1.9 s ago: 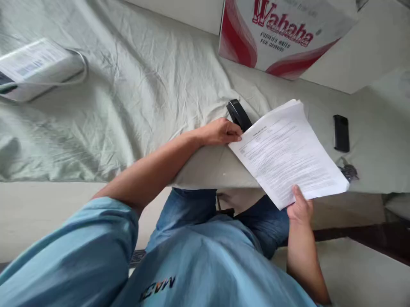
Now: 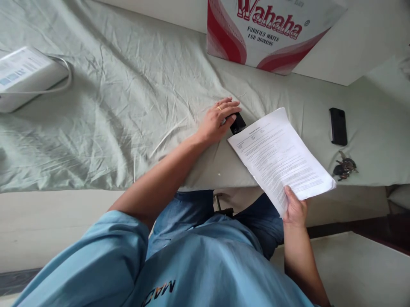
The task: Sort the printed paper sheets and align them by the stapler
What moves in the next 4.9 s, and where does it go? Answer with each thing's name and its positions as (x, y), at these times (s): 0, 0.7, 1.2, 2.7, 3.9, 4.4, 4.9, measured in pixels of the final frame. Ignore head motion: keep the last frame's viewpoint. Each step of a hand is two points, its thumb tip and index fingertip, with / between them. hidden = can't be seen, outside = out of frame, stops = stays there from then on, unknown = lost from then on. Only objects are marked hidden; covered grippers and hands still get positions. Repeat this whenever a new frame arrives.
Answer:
stack of printed paper sheets: (281, 160) (283, 160) (273, 168) (254, 170) (262, 171) stops
black stapler: (234, 119) (233, 120) (230, 109) (227, 106) stops
left hand: (235, 116)/(242, 111) (240, 130)/(241, 120) (234, 105)/(230, 92) (238, 166)/(238, 164) (232, 157)/(238, 160) (234, 161)/(239, 161) (232, 160)/(239, 164)
right hand: (284, 186)/(295, 175) (284, 185)/(293, 178) (273, 195)/(277, 186) (282, 171)/(286, 169) (289, 172)/(291, 168) unknown

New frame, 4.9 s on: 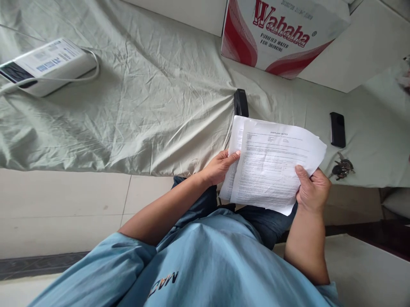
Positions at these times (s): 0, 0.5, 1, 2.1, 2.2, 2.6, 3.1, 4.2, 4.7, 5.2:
stack of printed paper sheets: (269, 165) (269, 165) (264, 164) (262, 162) (263, 162) (261, 161) (261, 147) (291, 152) (304, 151) (303, 154)
left hand: (243, 152)/(247, 157) (240, 147)/(245, 153) (237, 144)/(242, 151) (242, 151)/(243, 152) (242, 151)/(244, 152) (239, 148)/(243, 151) (242, 143)/(246, 143) unknown
right hand: (295, 166)/(297, 164) (305, 164)/(306, 168) (296, 161)/(295, 164) (291, 158)/(292, 160) (291, 158)/(292, 160) (288, 158)/(289, 161) (269, 210)/(260, 211) (293, 177)/(301, 167) (292, 191)/(302, 180) (298, 182)/(308, 171)

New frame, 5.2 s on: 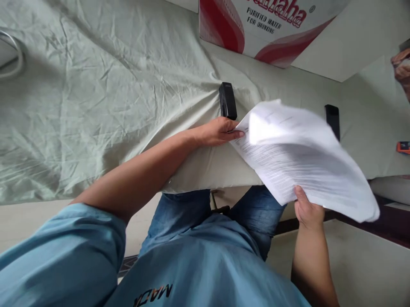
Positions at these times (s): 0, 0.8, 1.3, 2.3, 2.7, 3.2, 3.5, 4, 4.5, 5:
stack of printed paper sheets: (300, 158) (273, 165) (269, 159) (269, 162) (264, 164) (285, 172) (243, 161) (251, 153) (248, 162) (254, 159)
black stapler: (227, 101) (227, 101) (230, 103) (234, 105) (233, 105) (230, 93) stops
left hand: (244, 138)/(236, 136) (229, 102)/(229, 112) (222, 111)/(229, 104) (238, 112)/(241, 108) (236, 119)/(239, 112) (231, 134)/(240, 131) (226, 158)/(232, 158) (238, 145)/(236, 142) (226, 135)/(227, 135) (225, 138)/(228, 134)
right hand: (293, 186)/(304, 172) (271, 195)/(278, 185) (268, 190)/(274, 180) (262, 191)/(268, 182) (259, 194)/(263, 182) (261, 207)/(263, 194) (252, 203)/(251, 190) (282, 160)/(282, 149) (278, 152)/(278, 153) (282, 151)/(280, 147)

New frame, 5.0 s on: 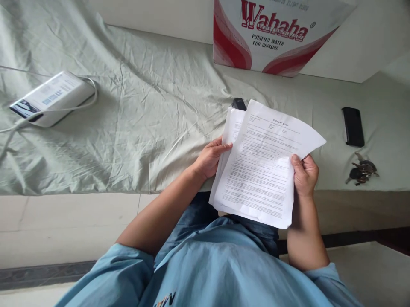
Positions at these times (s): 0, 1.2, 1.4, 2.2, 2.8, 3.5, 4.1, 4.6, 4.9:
stack of printed paper sheets: (263, 164) (262, 158) (264, 161) (260, 171) (259, 171) (262, 158) (270, 157) (256, 198) (256, 200)
left hand: (234, 144)/(237, 141) (231, 136)/(238, 142) (232, 136)/(240, 143) (231, 133)/(238, 144) (232, 134)/(241, 143) (232, 136)/(240, 143) (247, 162)/(246, 172) (241, 194)/(238, 205) (241, 196)/(238, 207)
right hand: (292, 156)/(290, 152) (296, 158)/(299, 158) (299, 157)/(302, 159) (296, 158)/(298, 164) (292, 158)/(294, 162) (290, 161)/(293, 148) (289, 165)/(287, 157) (292, 158)/(287, 160) (289, 155)/(283, 160)

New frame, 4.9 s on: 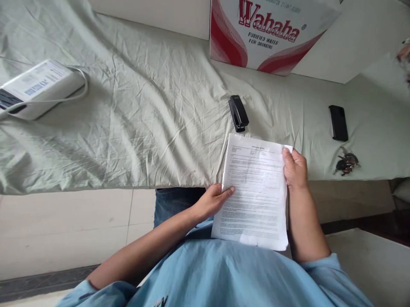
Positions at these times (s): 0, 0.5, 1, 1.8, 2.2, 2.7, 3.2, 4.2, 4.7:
stack of printed paper sheets: (254, 191) (267, 179) (267, 168) (263, 176) (262, 175) (251, 168) (257, 156) (323, 103) (289, 116)
left hand: (240, 187)/(238, 198) (243, 137)/(242, 140) (241, 141)/(238, 146) (243, 141)/(244, 146) (245, 141)/(247, 145) (254, 144)/(243, 152) (251, 140)/(252, 145) (261, 145)/(256, 144) (257, 151)/(251, 156)
right hand: (284, 148)/(278, 153) (281, 132)/(280, 143) (273, 130)/(273, 133) (284, 139)/(282, 147) (259, 140)/(254, 139) (269, 129)/(268, 134) (289, 136)/(302, 124) (306, 147)/(309, 130) (292, 150)/(288, 144)

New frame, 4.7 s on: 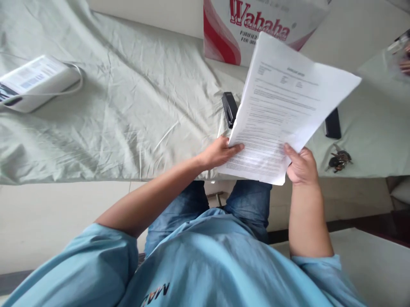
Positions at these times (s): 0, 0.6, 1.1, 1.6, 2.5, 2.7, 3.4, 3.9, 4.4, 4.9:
stack of printed paper sheets: (279, 111) (256, 121) (252, 127) (266, 176) (263, 186) (266, 173) (262, 161) (260, 158) (260, 162) (265, 173)
black stapler: (229, 109) (229, 109) (229, 109) (229, 109) (229, 109) (229, 109) (231, 107) (230, 107) (233, 108) (231, 96)
left hand: (247, 146)/(243, 152) (240, 152)/(237, 159) (238, 156)/(235, 161) unknown
right hand: (283, 144)/(280, 140) (268, 168)/(267, 168) (272, 181)/(271, 182) (282, 174)/(277, 170) (282, 169)/(278, 169) (283, 156)/(279, 158) (277, 143)/(274, 147) (276, 142)/(273, 144) (277, 147)/(275, 147) (285, 159)/(282, 158)

